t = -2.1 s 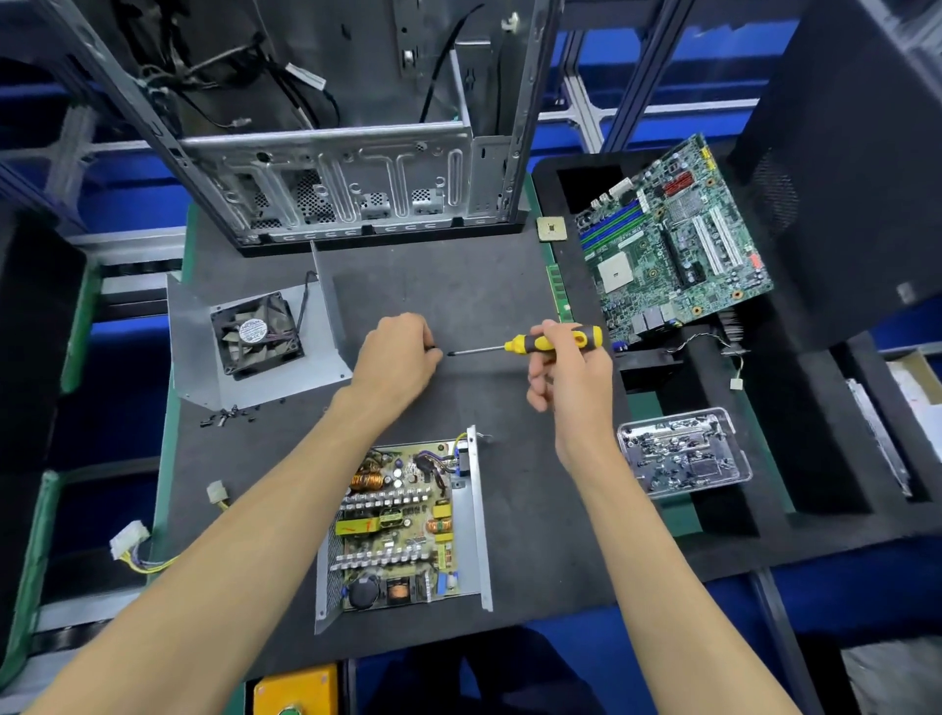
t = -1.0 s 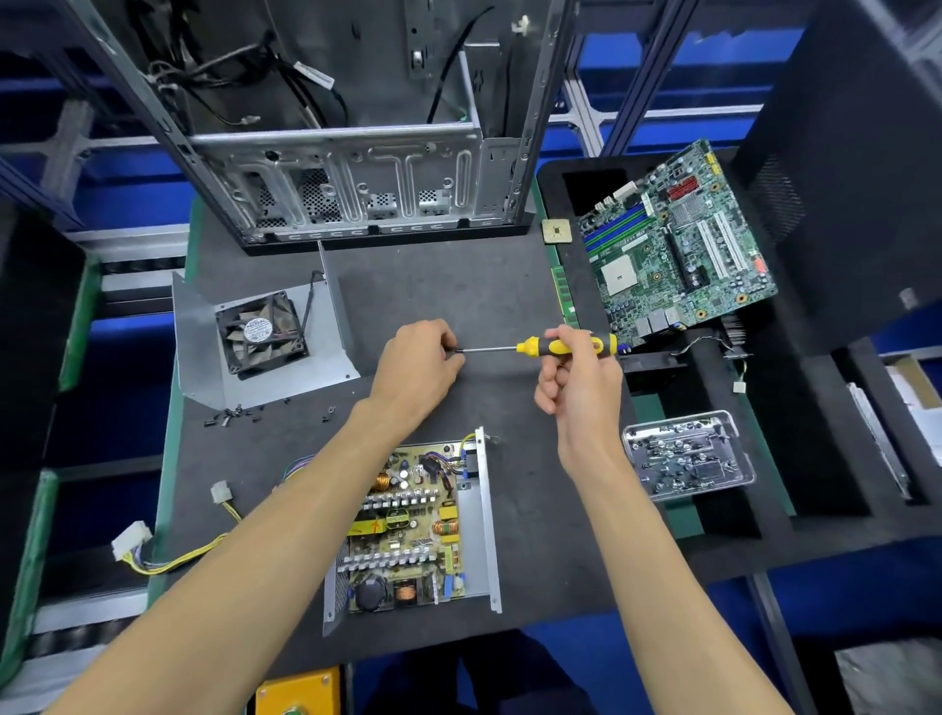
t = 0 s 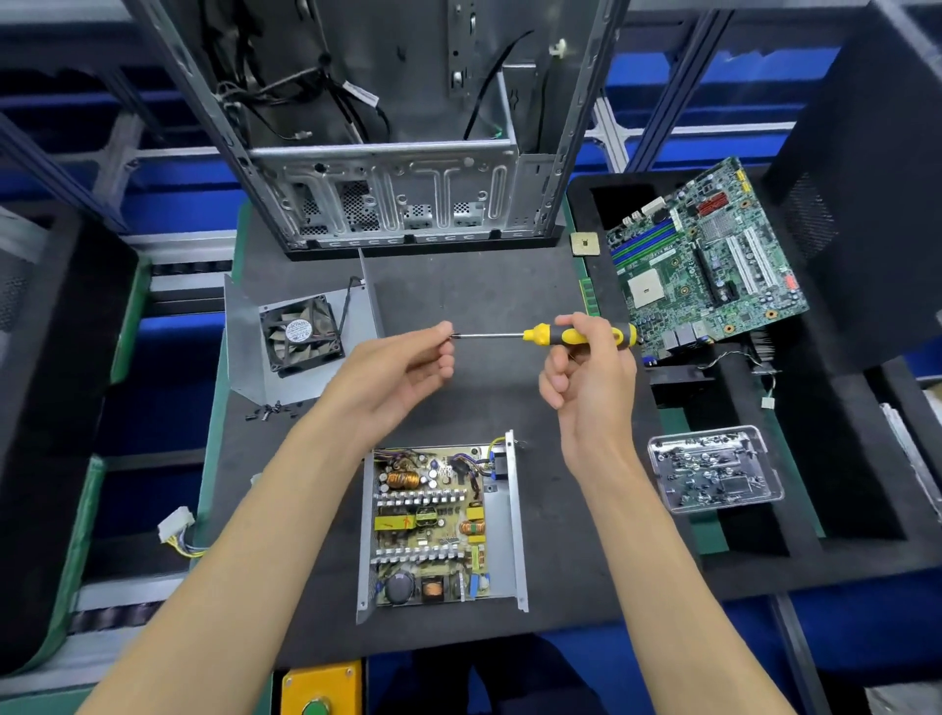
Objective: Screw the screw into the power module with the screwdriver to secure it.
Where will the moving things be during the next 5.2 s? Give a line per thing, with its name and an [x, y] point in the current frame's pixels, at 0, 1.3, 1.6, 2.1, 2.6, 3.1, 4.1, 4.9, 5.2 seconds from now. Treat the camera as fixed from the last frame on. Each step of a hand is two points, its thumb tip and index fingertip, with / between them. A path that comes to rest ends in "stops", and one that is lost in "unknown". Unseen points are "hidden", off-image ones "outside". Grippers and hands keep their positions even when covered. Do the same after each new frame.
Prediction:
yellow and black screwdriver: [551, 335] [525, 407] [546, 455] [560, 578] [575, 686] [526, 631] [485, 624] [481, 646] [480, 636]
small screw: [455, 336] [416, 399] [432, 470] [451, 576] outside hidden hidden hidden hidden
left hand: [455, 331]/[457, 338] [403, 407]/[418, 408] [422, 480]/[429, 482] [445, 582]/[451, 582] [489, 649]/[492, 616] [426, 624]/[438, 586] [516, 666]/[476, 632] [506, 670]/[503, 631] [490, 674]/[513, 646]
right hand: [570, 320]/[555, 330] [548, 381]/[522, 401] [577, 419]/[543, 447] [590, 531]/[555, 565] [585, 662]/[560, 653] [503, 620]/[506, 634] [481, 606]/[495, 642] [478, 659]/[490, 648] [479, 649]/[476, 633]

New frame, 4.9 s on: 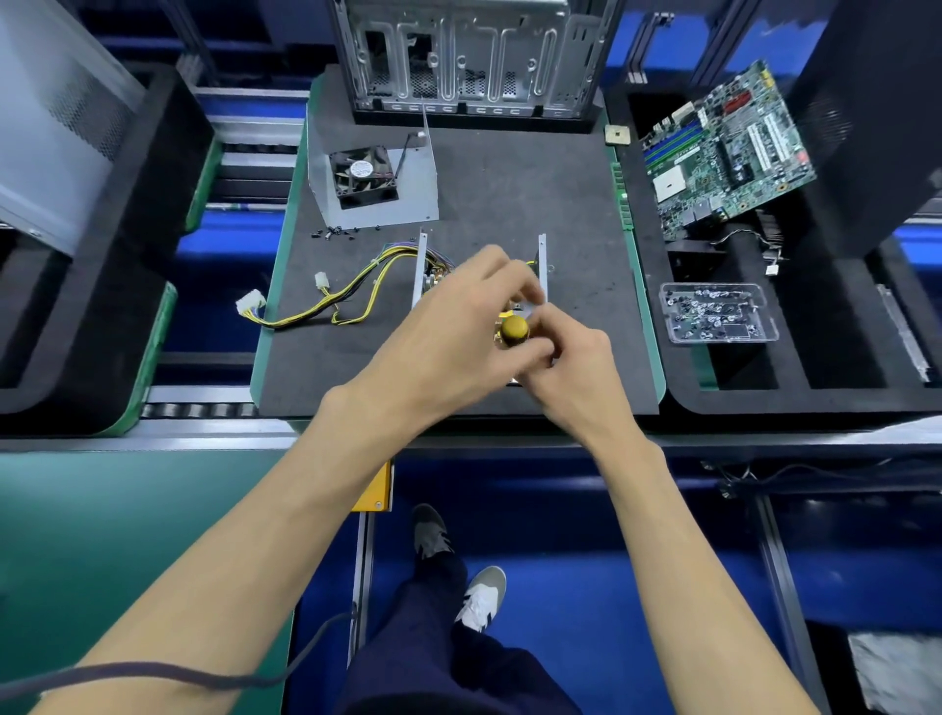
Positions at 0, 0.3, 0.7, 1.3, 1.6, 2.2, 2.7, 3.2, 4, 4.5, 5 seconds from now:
left hand: [534, 335]/[534, 307] [521, 338]/[542, 317] [531, 341]/[535, 312] [506, 336]/[540, 315] [504, 337]/[537, 324] [503, 335]/[529, 319] [530, 329]/[530, 300] [499, 321]/[536, 311] [489, 335]/[530, 332] [521, 342]/[534, 313] [511, 332]/[530, 319]
right hand: [509, 349]/[519, 348] [510, 349]/[508, 338] [511, 352]/[516, 343] [506, 347]/[505, 332] [507, 351]/[512, 331] [499, 348]/[512, 335] [502, 343]/[522, 339] [497, 340]/[500, 322] [497, 341]/[495, 335] [510, 353]/[522, 341] [501, 354]/[504, 333]

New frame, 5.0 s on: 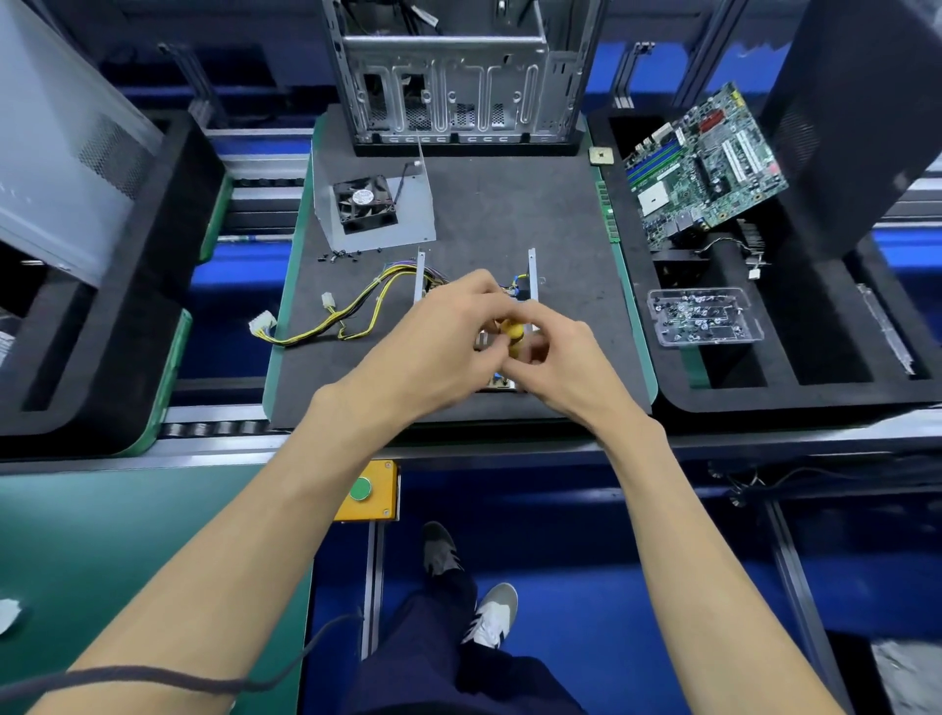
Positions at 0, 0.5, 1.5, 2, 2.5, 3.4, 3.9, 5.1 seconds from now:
yellow and black screwdriver: [514, 333] [514, 338] [528, 334] [540, 323] [552, 301] [529, 272] [514, 239] [501, 182]
small screw: hidden hidden hidden hidden [479, 351] hidden hidden [416, 202]
left hand: [503, 335]/[521, 323] [504, 339]/[532, 321] [442, 350]/[469, 334] [467, 382]/[469, 355] [470, 361]/[478, 352] [415, 298]/[420, 325] [445, 273]/[448, 270] [411, 206]/[420, 210]
right hand: [496, 358]/[498, 339] [497, 357]/[506, 343] [507, 342]/[513, 343] [538, 300]/[536, 319] [564, 274]/[550, 289] [538, 248]/[525, 263] [519, 208]/[507, 233] [522, 159]/[494, 169]

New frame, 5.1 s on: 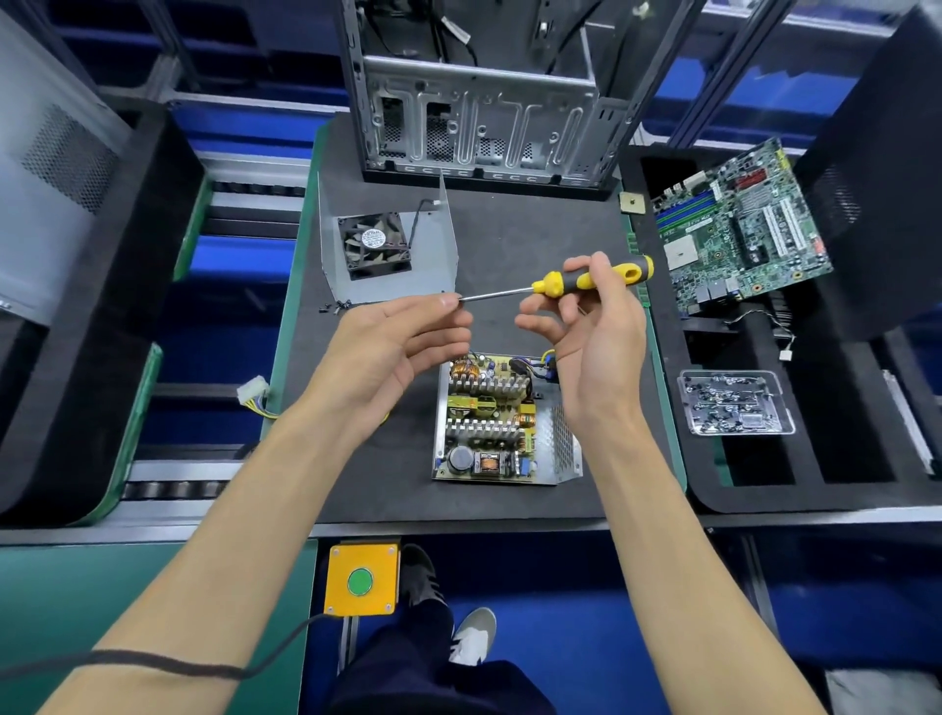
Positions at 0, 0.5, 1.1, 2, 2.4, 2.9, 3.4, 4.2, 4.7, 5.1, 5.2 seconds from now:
yellow and black screwdriver: [561, 283] [590, 308] [624, 446] [602, 461] [605, 464] [605, 462] [544, 450] [481, 439] [478, 442] [456, 434] [457, 435]
small screw: [459, 299] [491, 317] [529, 486] [523, 530] [525, 530] [525, 528] [475, 518] hidden hidden hidden hidden
left hand: [452, 303]/[464, 310] [486, 299]/[496, 319] [410, 411]/[396, 417] [506, 474]/[442, 437] [509, 477]/[442, 438] [511, 474]/[439, 438] [459, 500]/[427, 461] [455, 502]/[435, 468] [456, 503]/[437, 470] [406, 505]/[420, 461] [381, 475]/[395, 448]
right hand: [587, 259]/[555, 270] [623, 284]/[590, 295] [654, 405]/[629, 435] [622, 417]/[595, 452] [621, 415]/[601, 452] [622, 414]/[600, 453] [554, 416]/[533, 442] [463, 433]/[467, 439] [455, 439]/[462, 444] [434, 443]/[445, 441] [430, 445]/[444, 445]

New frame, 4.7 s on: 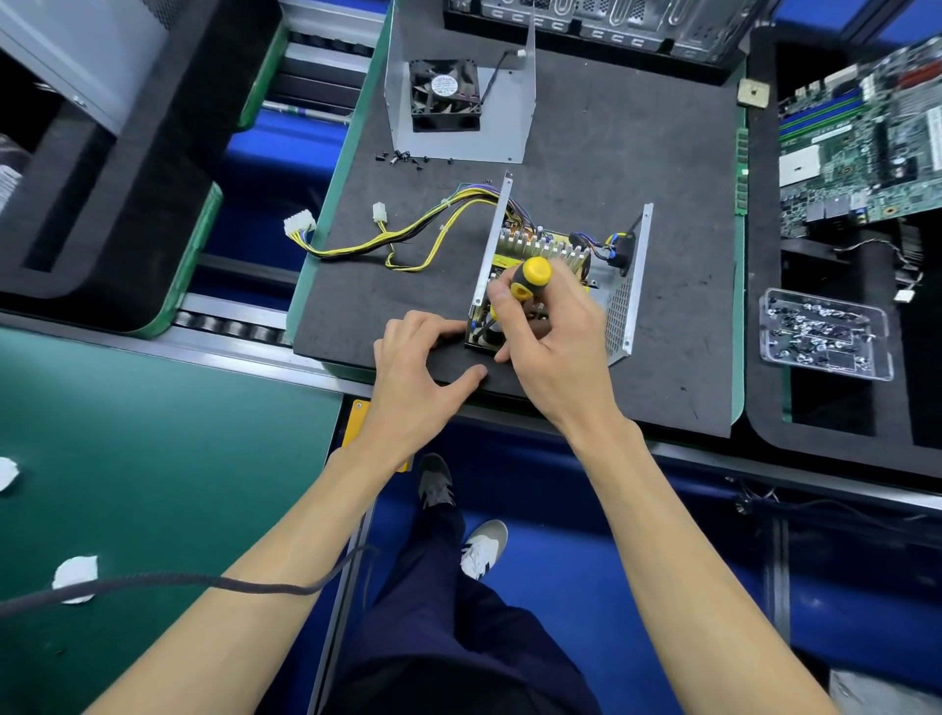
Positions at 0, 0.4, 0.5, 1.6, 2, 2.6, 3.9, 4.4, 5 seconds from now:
yellow and black screwdriver: [520, 289] [497, 277] [498, 278] [496, 274] [498, 278] [498, 279] [522, 260] [550, 108] [543, 121]
left hand: [484, 370]/[470, 332] [433, 358]/[454, 317] [411, 308]/[430, 284] [516, 294]/[502, 260] [517, 289]/[510, 265] [528, 291]/[516, 257] [525, 220]/[521, 224] [384, 178]/[407, 169] [481, 195]/[479, 186]
right hand: [496, 277]/[502, 293] [472, 279]/[484, 288] [468, 279]/[483, 291] [486, 308]/[505, 303] [487, 306]/[492, 299] [486, 309]/[487, 302] [495, 281]/[512, 280] [572, 115]/[579, 119] [562, 134]/[546, 122]

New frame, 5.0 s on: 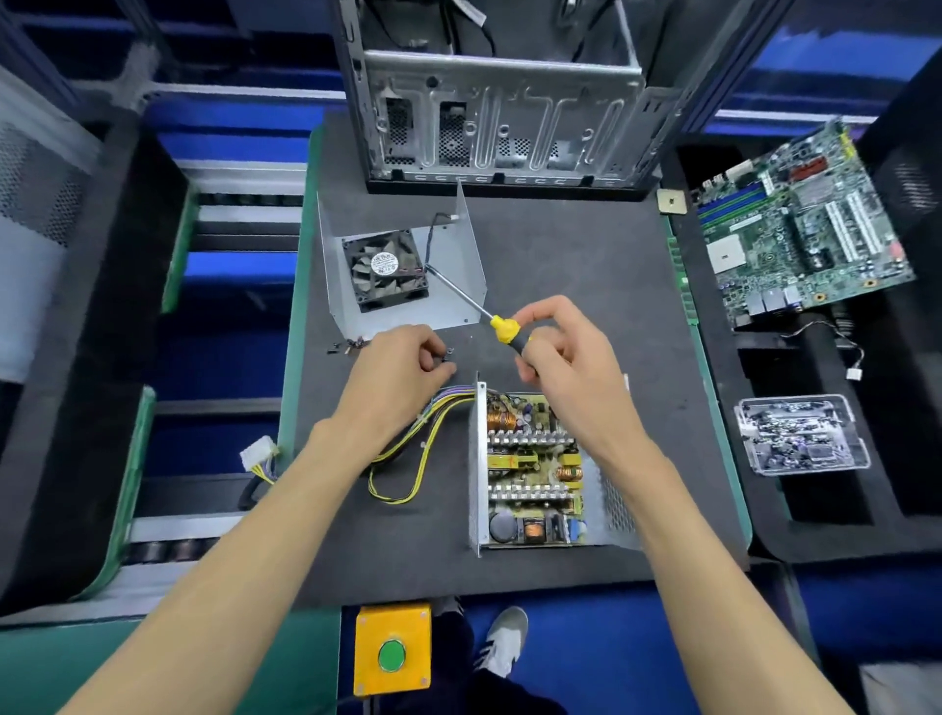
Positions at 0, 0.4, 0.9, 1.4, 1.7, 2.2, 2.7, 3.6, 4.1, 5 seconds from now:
yellow and black screwdriver: [508, 332] [528, 334] [578, 405] [638, 507] [659, 557] [770, 593] [784, 609] [670, 552] [661, 545] [642, 548]
small screw: [446, 357] [438, 319] [491, 324] [541, 413] [556, 463] [597, 499] [667, 650] [617, 600] [614, 593] hidden
left hand: [447, 368]/[444, 361] [436, 325]/[435, 321] [473, 318]/[497, 317] [528, 412]/[552, 412] [547, 461]/[566, 460] [581, 495]/[603, 501] [546, 540]/[559, 552] [539, 562]/[546, 543] [541, 561]/[548, 542] [637, 553]/[618, 547]
right hand: [530, 345]/[511, 331] [538, 339]/[530, 334] [593, 419]/[580, 409] [655, 520]/[648, 513] [675, 572]/[673, 555] [773, 597]/[784, 588] [798, 580]/[784, 586] [643, 546]/[649, 563] [641, 542]/[645, 556] [605, 553]/[620, 555]

